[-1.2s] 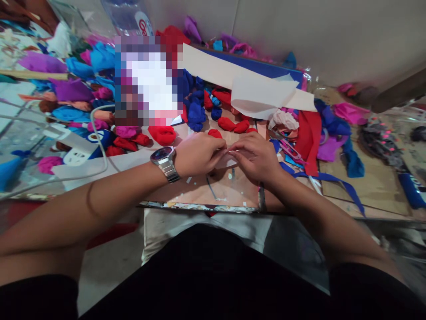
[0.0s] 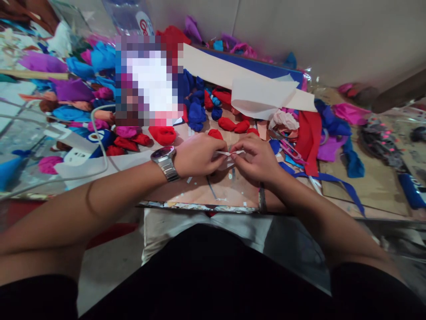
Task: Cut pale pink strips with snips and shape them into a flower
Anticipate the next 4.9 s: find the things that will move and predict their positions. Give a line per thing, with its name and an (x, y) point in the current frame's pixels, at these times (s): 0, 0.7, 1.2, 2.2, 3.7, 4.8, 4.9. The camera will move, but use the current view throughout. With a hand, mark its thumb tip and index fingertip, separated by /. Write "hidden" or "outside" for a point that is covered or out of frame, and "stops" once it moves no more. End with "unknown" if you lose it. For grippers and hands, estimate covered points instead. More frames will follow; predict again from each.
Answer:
pale pink paper strip: (224, 163) (224, 163) (225, 162) (206, 174) (206, 173) (228, 163) (227, 163)
left hand: (225, 157)/(222, 156) (228, 156)/(223, 158) (225, 155)/(219, 159) (226, 161)/(217, 166) (226, 156)/(219, 163) (228, 156)/(223, 157) (228, 156)/(224, 157)

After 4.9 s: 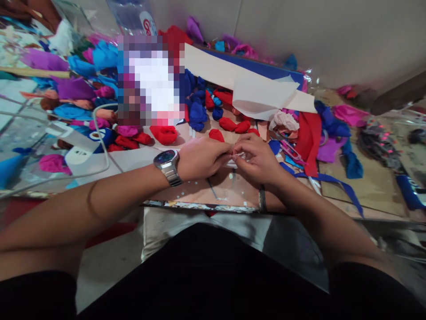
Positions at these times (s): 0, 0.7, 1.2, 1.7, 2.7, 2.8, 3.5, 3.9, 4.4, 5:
pale pink paper strip: (228, 163) (230, 163) (229, 163) (228, 163) (228, 156) (226, 157) (220, 150) (214, 148) (225, 157) (229, 163)
left hand: (229, 156)/(225, 157) (229, 158)/(224, 159) (231, 159)/(224, 158) (229, 163)/(223, 161) (214, 153)/(214, 156) (212, 149)/(214, 152) (209, 149)/(207, 146) (200, 139)/(201, 137) (217, 158)/(221, 146) (221, 156)/(219, 159)
right hand: (233, 156)/(233, 158) (232, 157)/(232, 158) (232, 158)/(232, 157) (232, 160)/(232, 160) (243, 151)/(242, 150) (245, 152)/(244, 152) (261, 145)/(262, 147) (265, 151)/(266, 153) (244, 156)/(243, 156) (241, 162)/(240, 164)

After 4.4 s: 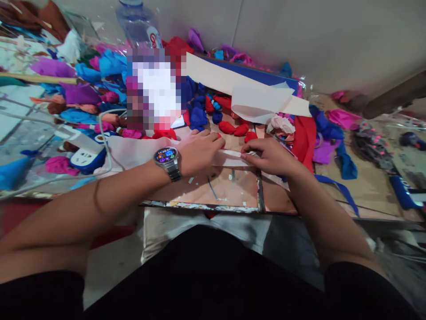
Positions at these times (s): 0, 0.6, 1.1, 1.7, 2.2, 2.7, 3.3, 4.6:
pale pink paper strip: (225, 158) (229, 164) (233, 161) (214, 158) (193, 147) (193, 149) (174, 135) (236, 164)
left hand: (217, 159)/(221, 149) (221, 158)/(219, 161) (228, 165)/(218, 158) (193, 146)/(193, 149) (175, 119)/(169, 128) (173, 123)/(176, 128) (233, 155)/(228, 157) (235, 159)/(229, 161)
right hand: (243, 157)/(242, 158) (240, 163)/(239, 165) (259, 160)/(261, 163) (263, 159)/(265, 161) (234, 163)/(235, 165) (236, 165)/(236, 167) (237, 163)/(234, 163) (242, 160)/(239, 160)

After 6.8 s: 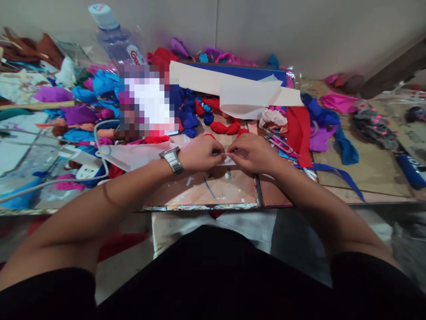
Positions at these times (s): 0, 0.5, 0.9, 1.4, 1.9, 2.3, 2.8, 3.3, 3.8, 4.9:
pale pink paper strip: (226, 160) (226, 160) (223, 157) (221, 159) (220, 162) (217, 159) (217, 159) (223, 156) (226, 155) (217, 159)
left hand: (227, 156)/(220, 161) (218, 156)/(216, 159) (221, 155)/(215, 157) (226, 156)/(217, 159) (227, 153)/(218, 158) (221, 154)/(219, 158) (225, 151)/(221, 157) (224, 149)/(220, 152) (228, 150)/(223, 150) (224, 151)/(214, 159)
right hand: (228, 155)/(226, 155) (234, 152)/(233, 149) (229, 154)/(227, 154) (228, 153)/(225, 154) (225, 153)/(223, 153) (228, 151)/(224, 152) (227, 151)/(226, 150) (227, 149)/(227, 150) (231, 147)/(230, 149) (231, 151)/(229, 151)

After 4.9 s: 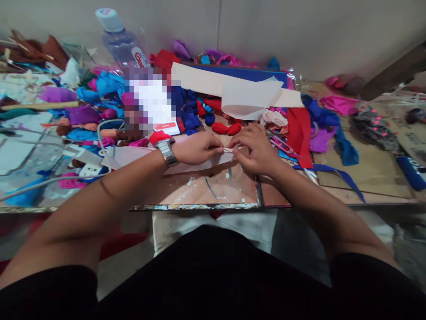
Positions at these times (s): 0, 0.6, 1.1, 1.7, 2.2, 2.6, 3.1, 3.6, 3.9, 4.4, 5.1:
pale pink paper strip: (218, 159) (213, 163) (211, 162) (213, 161) (227, 156) (226, 156) (227, 157) (223, 156) (222, 156) (221, 158) (218, 163)
left hand: (225, 151)/(215, 159) (227, 154)/(216, 159) (225, 151)/(217, 158) (226, 150)/(220, 157) (227, 149)/(224, 152) (228, 150)/(221, 154) (228, 152)/(221, 157) (217, 151)/(218, 156) (217, 150)/(218, 156) (217, 153)/(217, 159) (225, 154)/(218, 159)

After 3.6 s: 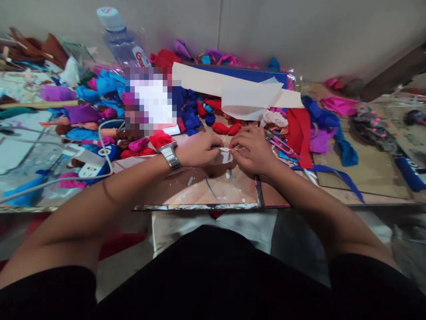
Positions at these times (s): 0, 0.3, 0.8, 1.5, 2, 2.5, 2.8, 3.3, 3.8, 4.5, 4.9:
pale pink paper strip: (224, 156) (222, 156) (221, 158) (219, 163) (218, 163) (216, 161) (220, 160) (227, 159) (226, 158) (222, 161) (222, 163)
left hand: (217, 151)/(219, 156) (217, 150)/(218, 156) (218, 153)/(217, 159) (225, 154)/(219, 159) (220, 156)/(217, 159) (224, 150)/(219, 159) (224, 150)/(221, 156) (223, 152)/(222, 155) (226, 152)/(219, 156) (227, 153)/(221, 157) (228, 155)/(220, 159)

